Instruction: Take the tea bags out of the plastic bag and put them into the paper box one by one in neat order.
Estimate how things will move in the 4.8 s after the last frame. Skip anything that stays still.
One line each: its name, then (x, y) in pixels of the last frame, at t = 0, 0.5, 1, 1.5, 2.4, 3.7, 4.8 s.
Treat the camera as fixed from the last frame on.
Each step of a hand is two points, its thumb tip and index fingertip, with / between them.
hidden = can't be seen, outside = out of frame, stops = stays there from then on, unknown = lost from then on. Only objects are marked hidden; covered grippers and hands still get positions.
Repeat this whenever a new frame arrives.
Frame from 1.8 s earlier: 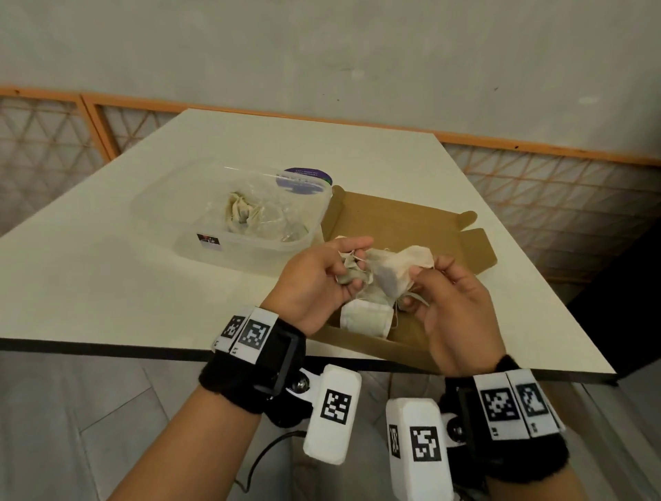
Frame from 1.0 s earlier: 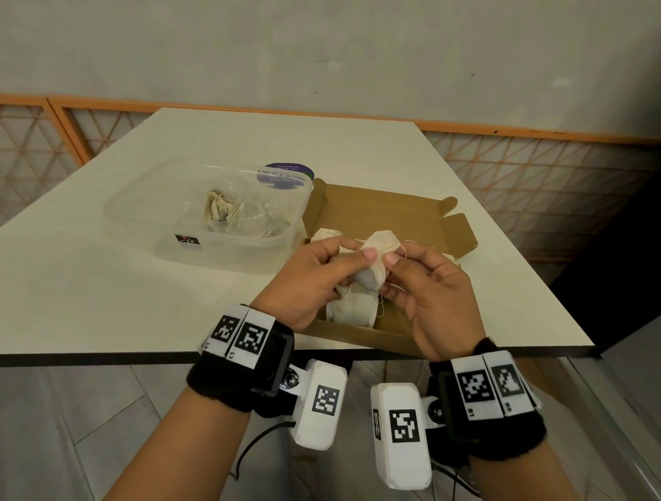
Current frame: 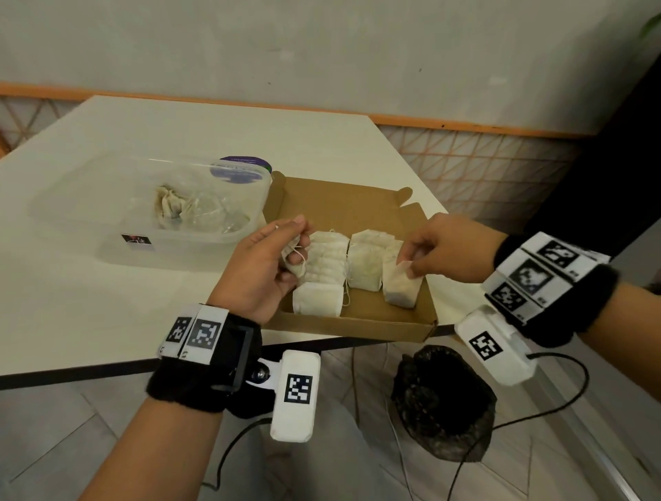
greenish white tea bag: (293, 258) (290, 252) (301, 242) (331, 239) (363, 276) hidden hidden
bunch of tea bags: (170, 206) (170, 206) (170, 206) (170, 206) (170, 206) (170, 206) (194, 190)
clear plastic bag: (205, 213) (205, 213) (205, 213) (205, 213) (205, 213) hidden (170, 200)
left hand: (303, 219)/(311, 228) (296, 216)/(305, 224) (301, 248)/(302, 213) (321, 236)/(329, 237) (261, 253)/(262, 233) (148, 159)/(131, 172) (168, 171)/(176, 179)
right hand: (404, 271)/(397, 266) (400, 257)/(395, 243) (331, 237)/(340, 230) (336, 218)/(343, 223) (359, 258)/(356, 252) (164, 201)/(172, 178) (179, 205)/(197, 174)

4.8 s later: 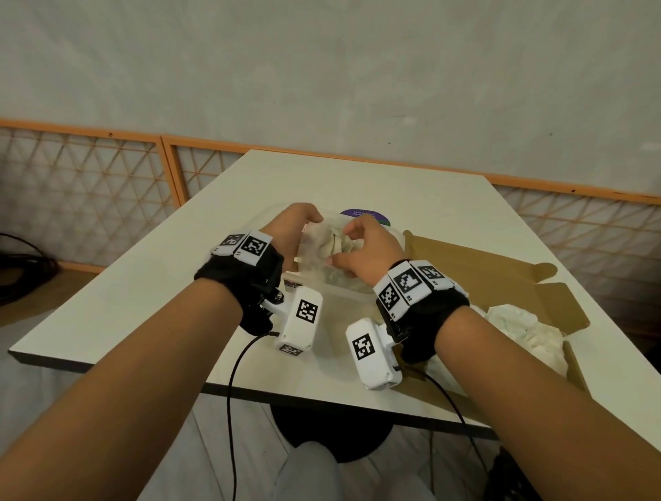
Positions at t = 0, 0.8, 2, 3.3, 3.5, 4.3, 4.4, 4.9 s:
bunch of tea bags: (337, 245) (335, 233) (341, 223) (301, 220) (302, 220) (402, 317) (396, 326) (378, 336)
clear plastic bag: (320, 253) (318, 259) (328, 264) (333, 257) stops
white tea bag: hidden hidden hidden hidden hidden (542, 353) (544, 358) (528, 334)
left hand: (325, 229)/(325, 234) (324, 223)/(333, 240) (332, 253)/(334, 228) (306, 205)/(310, 203) (307, 204)/(313, 201) (424, 287)/(425, 280) (429, 297)/(424, 284) (405, 311)/(410, 309)
right hand: (327, 258)/(343, 232) (311, 242)/(331, 223) (350, 233)/(354, 223) (340, 276)/(342, 290) (333, 275)/(345, 291) (564, 367)/(558, 348) (553, 366)/(560, 359) (538, 325)/(528, 320)

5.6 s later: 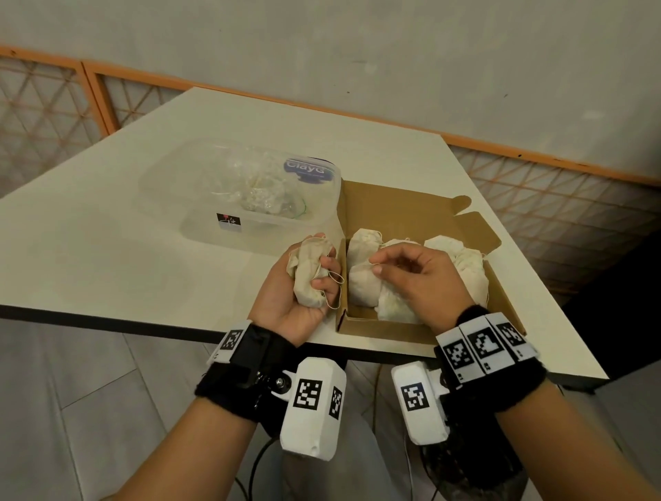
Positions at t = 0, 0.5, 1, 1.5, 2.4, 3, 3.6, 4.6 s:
bunch of tea bags: (309, 271) (311, 271) (311, 271) (316, 268) (313, 261) (314, 265) (319, 265) (312, 248)
white tea bag: (365, 282) (360, 264) (361, 263) (356, 269) hidden hidden hidden hidden
left hand: (315, 243)/(329, 247) (322, 242)/(328, 239) (322, 242)/(329, 239) (308, 235)/(330, 236) (326, 245)/(326, 236) (330, 238)/(335, 245) (324, 234)/(347, 245) (344, 235)/(349, 235)
right hand: (373, 268)/(371, 263) (374, 255)/(368, 250) (365, 242)/(367, 242) (335, 231)/(353, 249) (352, 240)/(350, 244) (349, 242)/(348, 247) (340, 252)/(334, 248) (352, 243)/(343, 241)

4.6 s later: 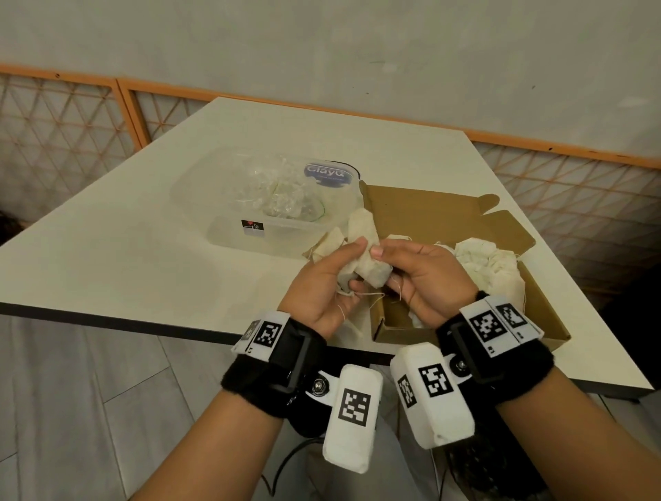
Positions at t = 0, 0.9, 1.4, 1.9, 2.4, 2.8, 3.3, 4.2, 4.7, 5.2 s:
bunch of tea bags: (333, 253) (340, 259) (329, 267) (316, 265) (324, 253) (351, 241) (387, 236) (362, 246) (367, 244) (374, 246)
white tea bag: (368, 249) (388, 263) (368, 269) (363, 273) (388, 246) (403, 255) (410, 274) (401, 267) (401, 272) (404, 283)
left hand: (364, 241)/(370, 240) (363, 266)/(361, 253) (361, 275)/(365, 258) (321, 242)/(337, 246) (337, 243)/(343, 230) (389, 239)/(381, 245) (423, 258)/(416, 247) (403, 238)/(397, 253) (397, 267)/(393, 264) (396, 273)/(393, 269)
right hand: (373, 248)/(364, 246) (392, 256)/(382, 253) (369, 264)/(374, 254) (360, 259)/(351, 255) (400, 245)/(401, 249) (408, 254)/(408, 260) (414, 256)/(408, 245) (403, 262)/(415, 228) (400, 257)/(404, 233) (399, 262)/(391, 245)

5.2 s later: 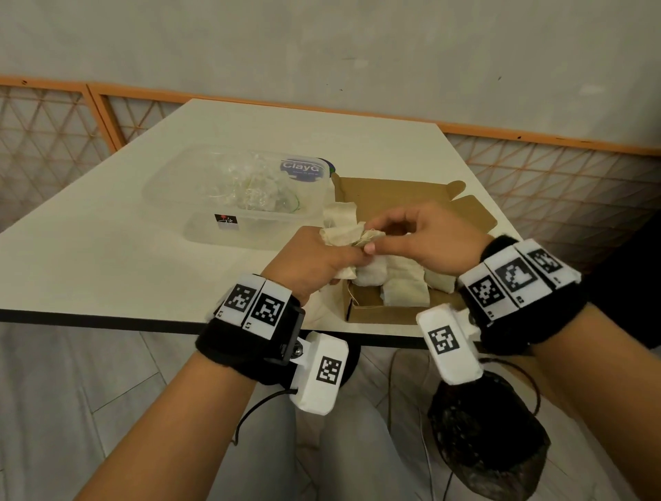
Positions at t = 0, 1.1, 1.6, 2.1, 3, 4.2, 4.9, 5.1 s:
bunch of tea bags: (343, 231) (294, 259) (294, 260) (321, 245) (331, 242) (331, 231) (382, 228) (372, 232)
white tea bag: (370, 263) (366, 268) (368, 279) stops
white tea bag: hidden hidden hidden hidden (380, 245) (374, 240) (434, 245) (483, 266)
left hand: (365, 256)/(361, 252) (319, 239)/(322, 243) (318, 240)/(322, 243) (356, 265)/(349, 258) (359, 234)/(360, 237) (358, 218)/(362, 220) (417, 233)/(419, 235) (407, 232)/(406, 234)
right hand: (365, 245)/(358, 230) (365, 251)/(363, 239) (376, 286)/(363, 278) (322, 243)/(322, 219) (377, 226)/(379, 225) (374, 215)/(373, 212) (438, 229)/(434, 223) (481, 254)/(476, 246)

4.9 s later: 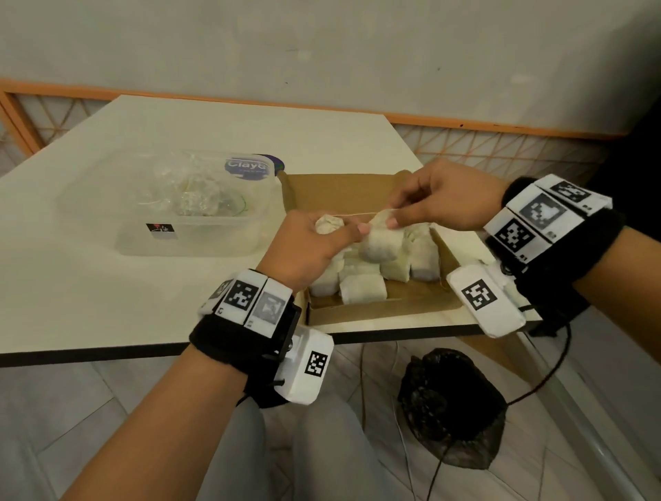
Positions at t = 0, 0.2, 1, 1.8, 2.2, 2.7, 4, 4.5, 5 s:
bunch of tea bags: (328, 225) (319, 229) (310, 228) (328, 238) (325, 234) (326, 223) (325, 210) (320, 231) (308, 228)
white tea bag: (382, 238) (429, 254) (428, 266) hidden hidden hidden hidden hidden hidden
white tea bag: hidden hidden hidden hidden hidden (363, 213) (400, 205) (348, 222) (335, 209)
left hand: (364, 227)/(365, 229) (355, 227)/(354, 228) (337, 211)/(340, 224) (318, 213)/(345, 208) (309, 215)/(338, 212) (312, 197)/(337, 191) (327, 201)/(328, 202) (323, 196)/(335, 211) (321, 216)/(323, 215)
right hand: (384, 222)/(381, 216) (426, 243)/(422, 235) (432, 253)/(427, 250) (345, 239)/(344, 232) (327, 260)/(329, 238) (371, 211)/(370, 211) (410, 197)/(403, 200) (343, 215)/(342, 205) (370, 217)/(354, 178)

